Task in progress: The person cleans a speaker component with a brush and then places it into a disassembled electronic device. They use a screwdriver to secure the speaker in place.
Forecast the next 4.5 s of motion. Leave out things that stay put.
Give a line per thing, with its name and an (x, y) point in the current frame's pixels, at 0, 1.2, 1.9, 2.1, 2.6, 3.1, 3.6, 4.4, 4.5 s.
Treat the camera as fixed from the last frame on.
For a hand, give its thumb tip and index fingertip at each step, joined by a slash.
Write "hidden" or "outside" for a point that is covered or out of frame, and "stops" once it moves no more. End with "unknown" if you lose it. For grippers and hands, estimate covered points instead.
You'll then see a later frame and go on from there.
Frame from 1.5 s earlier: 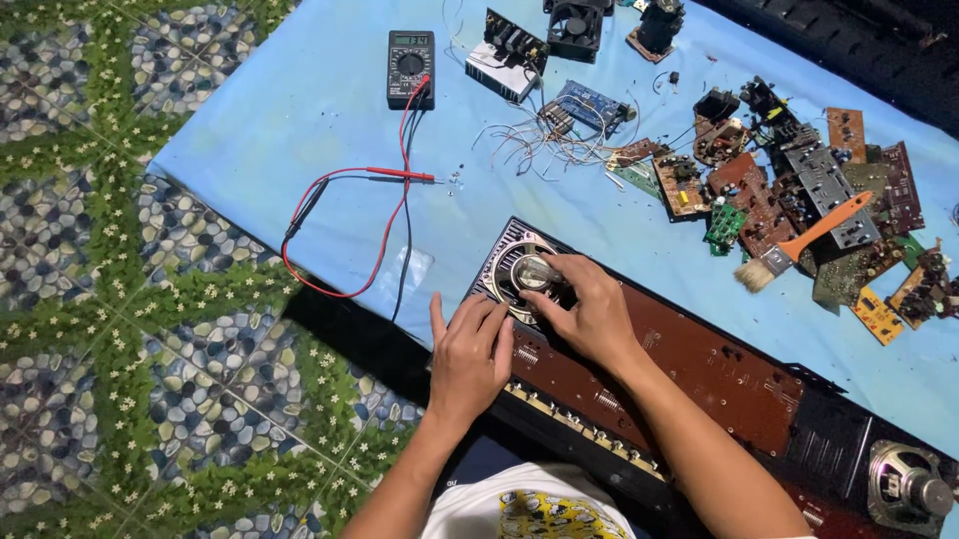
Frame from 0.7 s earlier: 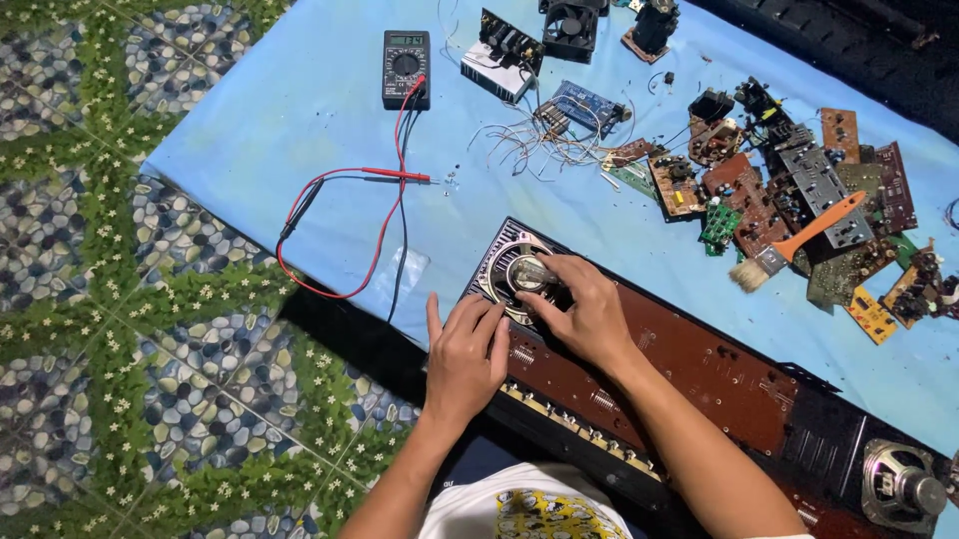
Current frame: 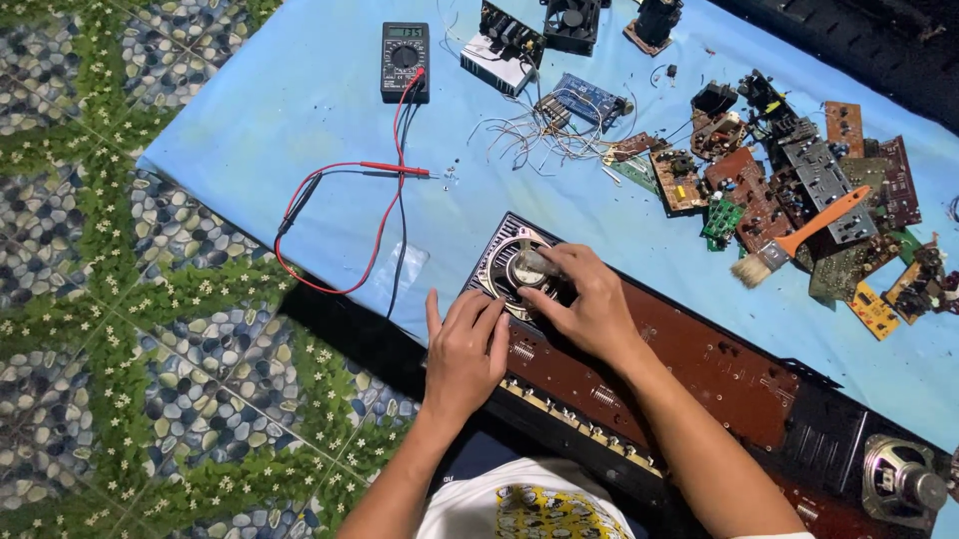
small silver screwdriver: (542, 264) (587, 272) (578, 265) (573, 265) (762, 276) outside outside (542, 186) (531, 188)
left hand: (506, 315)/(504, 299) (506, 312)/(506, 298) (506, 315)/(505, 301) (507, 316)/(505, 301) (491, 314)/(494, 288) (473, 322)/(479, 307) (498, 313)/(504, 285) stops
right hand: (525, 292)/(542, 250) (589, 284)/(582, 267) (559, 297)/(566, 253) (550, 300)/(562, 252) (719, 282)/(721, 266) outside outside (550, 198)/(550, 179) (530, 187)/(529, 170)

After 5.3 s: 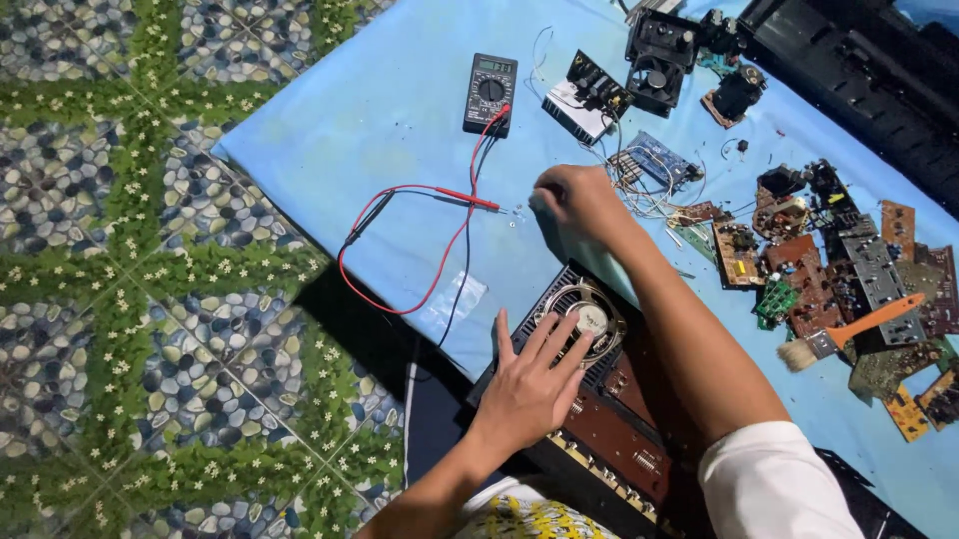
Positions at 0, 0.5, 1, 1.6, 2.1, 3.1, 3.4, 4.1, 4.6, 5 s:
small silver screwdriver: (622, 241) (622, 241) (622, 241) (622, 241) (622, 241) (622, 241) (630, 241) (628, 269) stops
right hand: (544, 195)/(541, 189) (606, 277)/(598, 266) (595, 288)/(587, 278) (592, 283)/(589, 271) (589, 284)/(597, 274) (643, 266)/(652, 240) (628, 246)/(626, 233) (634, 254)/(638, 217) stops

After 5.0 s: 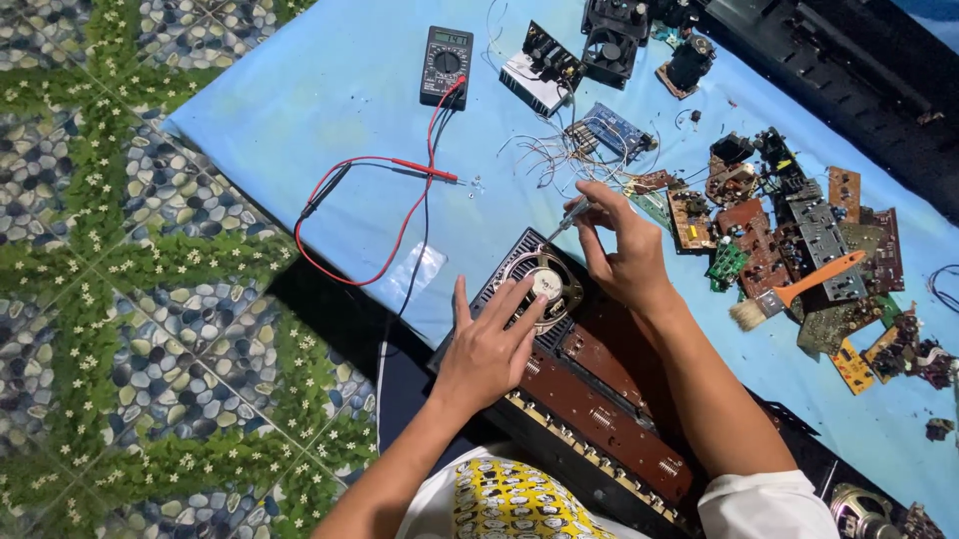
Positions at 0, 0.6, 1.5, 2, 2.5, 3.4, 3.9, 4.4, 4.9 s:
right hand: (579, 216)/(578, 180) (572, 220)/(568, 185) (540, 218)/(532, 187) (554, 223)/(544, 188) (554, 215)/(556, 192) (572, 222)/(577, 213) (566, 223)/(564, 211) (564, 231)/(565, 221) (559, 240)/(556, 210)

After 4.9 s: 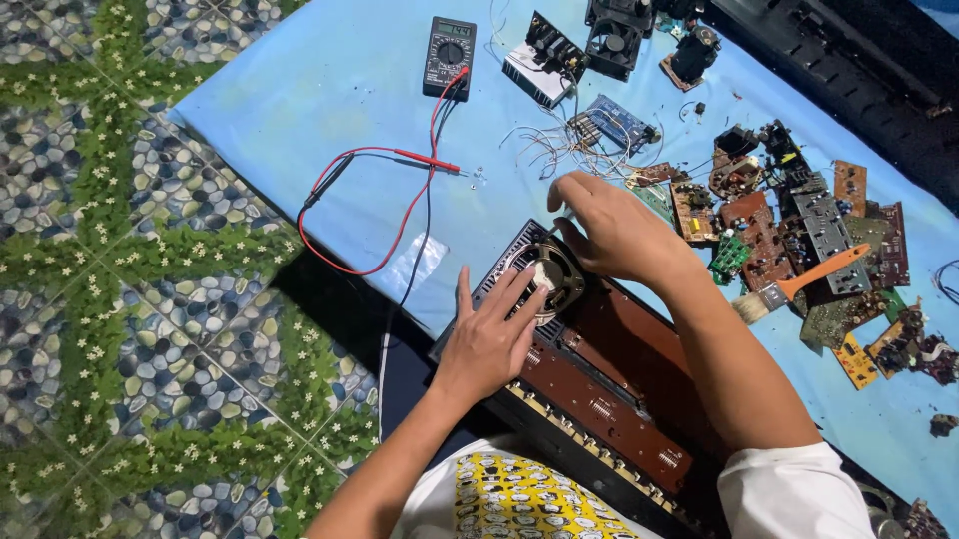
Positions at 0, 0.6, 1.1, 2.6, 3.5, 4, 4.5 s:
small silver screwdriver: (565, 216) (559, 212) (559, 210) (552, 212) (517, 159) (494, 159) (567, 173)
right hand: (564, 235)/(562, 205) (558, 222)/(547, 191) (552, 218)/(545, 184) (549, 229)/(531, 187) (511, 174)/(503, 158) (490, 171)/(487, 163) (538, 191)/(548, 181)

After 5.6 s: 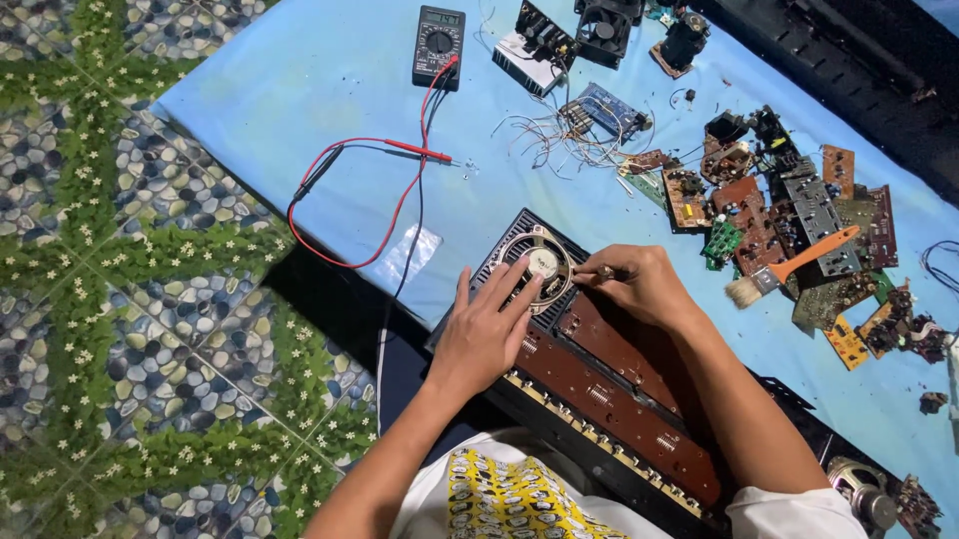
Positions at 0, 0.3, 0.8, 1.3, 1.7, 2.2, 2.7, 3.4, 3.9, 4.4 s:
small silver screwdriver: (605, 273) (602, 280) (604, 279) (601, 285) (598, 288) (604, 293) (606, 272) (605, 256) (603, 251) (642, 231)
right hand: (584, 278)/(582, 271) (583, 279)/(580, 275) (585, 279)/(582, 273) (586, 281)/(583, 270) (585, 280)/(582, 270) (586, 284)/(589, 279) (587, 282)/(584, 275) (583, 283)/(584, 279) (577, 282)/(584, 273) (623, 240)/(611, 232)

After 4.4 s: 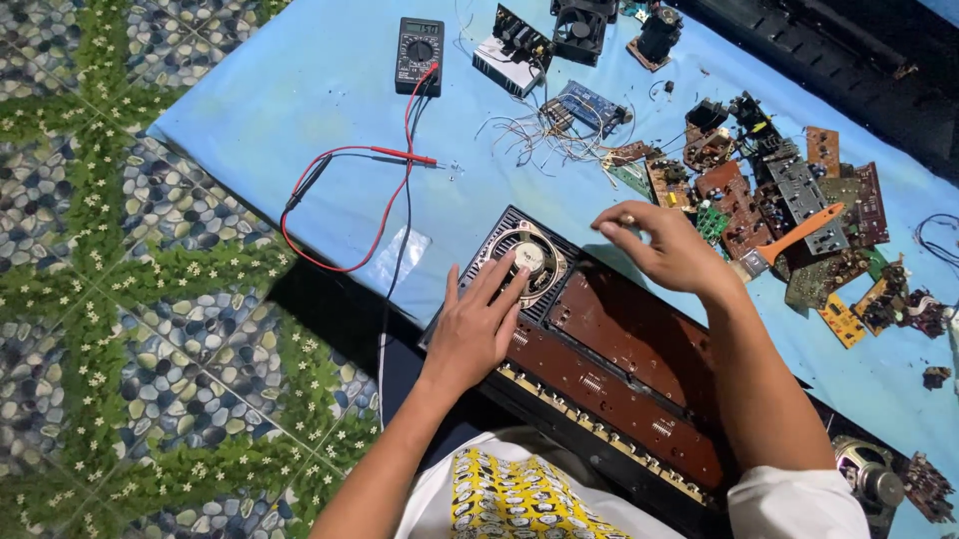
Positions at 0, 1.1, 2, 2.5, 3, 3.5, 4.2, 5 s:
small silver screwdriver: (623, 220) (599, 254) (588, 259) (574, 259) stops
left hand: (516, 306)/(529, 269) (514, 305)/(527, 270) (515, 307)/(527, 270) (515, 307)/(528, 270) (515, 307)/(527, 270) (516, 307)/(529, 269) (475, 341)/(465, 307) (492, 349)/(470, 310)
right hand: (605, 230)/(594, 223) (592, 258)/(590, 237) (584, 264)/(583, 248) (583, 266)/(567, 242) (578, 256)/(583, 255) (582, 263)/(569, 243) (583, 266)/(562, 233) (582, 267)/(566, 233)

